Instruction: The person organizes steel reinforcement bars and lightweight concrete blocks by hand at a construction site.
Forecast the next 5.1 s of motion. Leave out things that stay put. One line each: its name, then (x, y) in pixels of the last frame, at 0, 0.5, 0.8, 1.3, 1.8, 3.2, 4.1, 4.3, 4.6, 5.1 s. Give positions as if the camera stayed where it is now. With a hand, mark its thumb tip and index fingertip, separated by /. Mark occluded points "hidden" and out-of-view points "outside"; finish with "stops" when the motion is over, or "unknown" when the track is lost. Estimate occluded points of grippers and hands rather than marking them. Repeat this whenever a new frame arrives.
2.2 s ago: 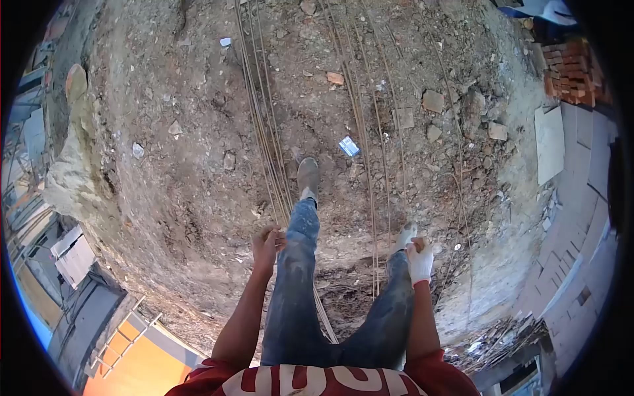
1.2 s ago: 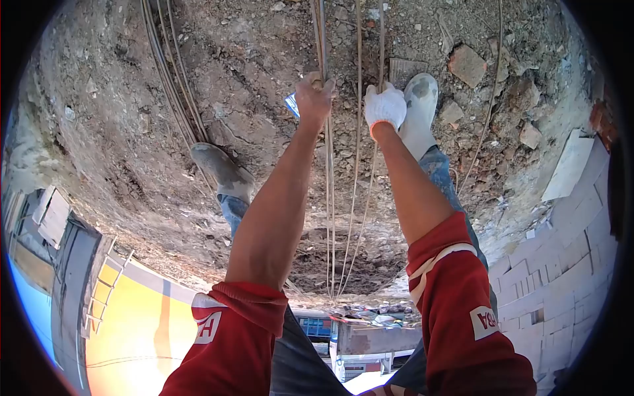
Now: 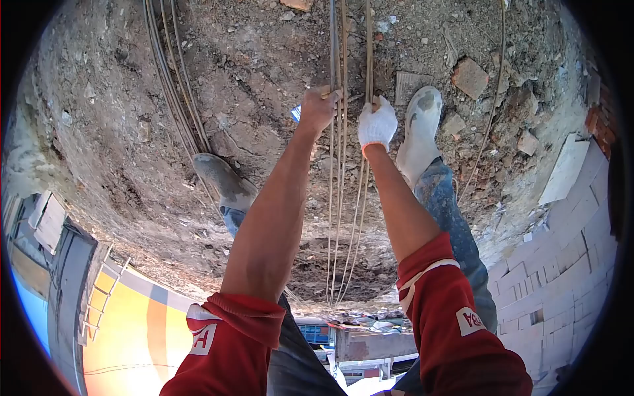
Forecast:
thick bundle of steel rebar: (186, 124) (186, 124) (186, 124) (186, 124) (186, 124) (164, 73) (158, 76) (162, 76) (156, 93) (153, 83)
small bunch of steel rebar: (343, 124) (350, 121) (343, 119) (372, 125) (347, 95) stops
left hand: (340, 92)/(343, 93) (348, 99)/(347, 98) (353, 72)/(352, 76) (363, 91)/(341, 68) (164, 183)/(161, 156) (94, 159)/(95, 152) (100, 158)/(104, 150) (100, 157)/(104, 149) (141, 147)/(145, 144) (185, 86)/(169, 83)
right hand: (366, 103)/(373, 98) (338, 120)/(351, 111) (330, 120)/(337, 120) (368, 139)/(376, 133) (256, 80)/(255, 80) (153, 57)/(180, 43) (164, 54)/(186, 43) (170, 52)/(192, 41) (165, 57)/(178, 52) (160, 56)/(176, 50)

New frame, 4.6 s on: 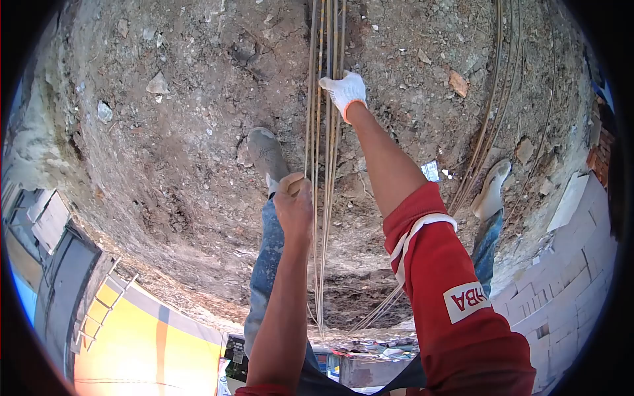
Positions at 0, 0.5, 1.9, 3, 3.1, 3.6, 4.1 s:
thick bundle of steel rebar: (327, 124) (329, 112) (486, 152) hidden hidden hidden hidden
left hand: (304, 182)/(302, 178) (338, 122)/(310, 112) (440, 166)/(416, 167) (90, 314)/(94, 300) (93, 331)/(96, 312) outside outside/(443, 392)
right hand: (321, 83)/(328, 81) (322, 80)/(333, 79) (455, 93)/(454, 107) unknown

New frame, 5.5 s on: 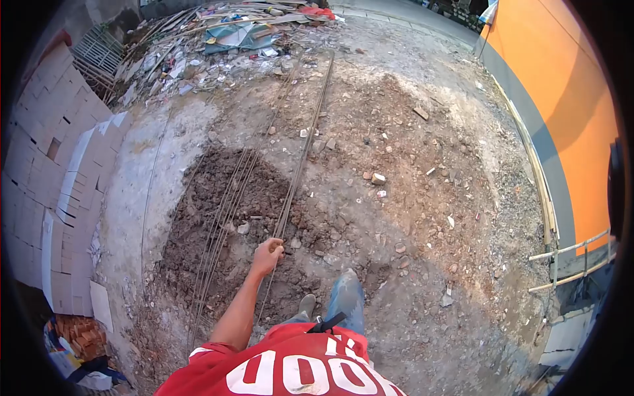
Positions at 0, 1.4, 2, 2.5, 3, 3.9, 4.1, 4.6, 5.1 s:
thick bundle of steel rebar: (287, 206) (287, 206) (303, 197) (295, 187) (299, 150) (252, 145) (205, 178) stops
left hand: (281, 248)/(281, 243) (300, 159)/(305, 163) (298, 171)/(301, 172) (296, 152)/(297, 151) (270, 147)/(274, 142) (247, 126)/(254, 136) (254, 104)/(253, 111) (294, 115)/(296, 119) (255, 133)/(256, 136)
right hand: (357, 349)/(359, 350) (341, 115)/(340, 114) (316, 125)/(313, 126) (319, 107)/(318, 108) (306, 76)/(304, 74) (278, 88)/(270, 87) (280, 88)/(278, 89) (262, 85)/(261, 86) (226, 106)/(225, 108)

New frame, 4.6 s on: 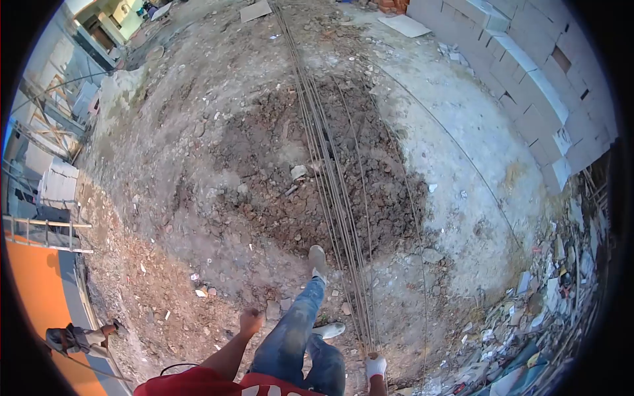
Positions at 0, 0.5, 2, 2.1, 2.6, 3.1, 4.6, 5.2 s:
thick bundle of steel rebar: (327, 163) (327, 163) (353, 249) (352, 250) (356, 234) (369, 228) (313, 109) (313, 109)
left hand: (260, 315)/(259, 311) (288, 258)/(290, 258) (363, 262)/(359, 265) (364, 263)/(359, 266) (363, 238)/(370, 240) (380, 245)/(374, 251) (266, 12)/(266, 14) (229, 58)/(230, 59)
right hand: (364, 357)/(369, 355) (385, 286)/(386, 283) (352, 284)/(361, 275) (352, 282)/(355, 280) (357, 284)/(360, 284) (370, 283)/(377, 281) (379, 168)/(382, 169) (304, 16)/(304, 18)

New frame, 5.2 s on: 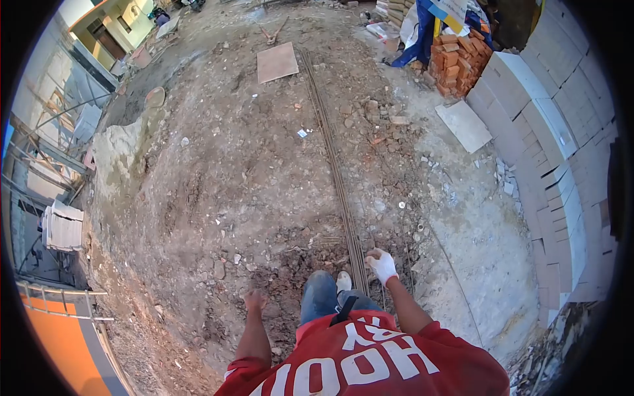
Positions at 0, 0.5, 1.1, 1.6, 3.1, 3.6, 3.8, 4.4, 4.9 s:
single thin steel rebar: (409, 385) (409, 385) (409, 385) (409, 385) (384, 72) (399, 94) (405, 103) (393, 99) (386, 98)
left hand: (257, 289)/(258, 289) (236, 248)/(239, 254) (304, 75)/(306, 76) (340, 99)/(340, 99) (301, 49)/(305, 51) unknown
right hand: (369, 259)/(368, 255) (369, 207)/(376, 208) (364, 130)/(366, 134) (369, 130)/(366, 132) (387, 117)/(383, 119) unknown

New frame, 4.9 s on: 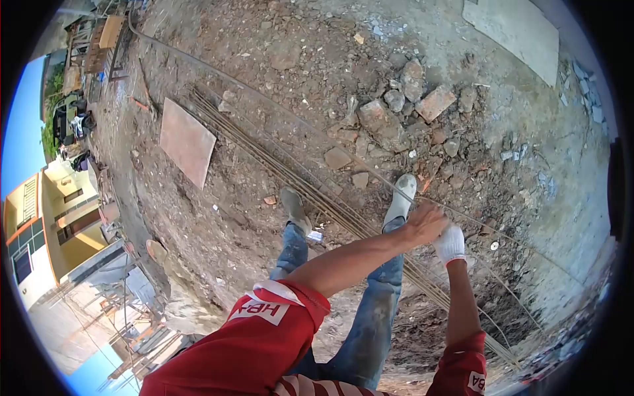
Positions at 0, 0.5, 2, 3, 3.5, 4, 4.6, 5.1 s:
thick bundle of steel rebar: (357, 226) (357, 226) (303, 173) (289, 165) (230, 179) stops
single thin steel rebar: (436, 203) (396, 160) (284, 77) stops
left hand: (438, 229)/(440, 221) (314, 215)/(313, 215) (281, 156)/(279, 164) (287, 168)/(288, 170) (279, 328)/(283, 328) (183, 281)/(185, 279) (156, 243)/(159, 241) (127, 185)/(130, 183)
right hand: (435, 230)/(437, 224) (401, 197)/(410, 184) (261, 149)/(274, 142) (278, 148)/(280, 127) (201, 186)/(211, 174) (220, 253)/(237, 246) (137, 207)/(144, 202) (213, 293)/(220, 295)

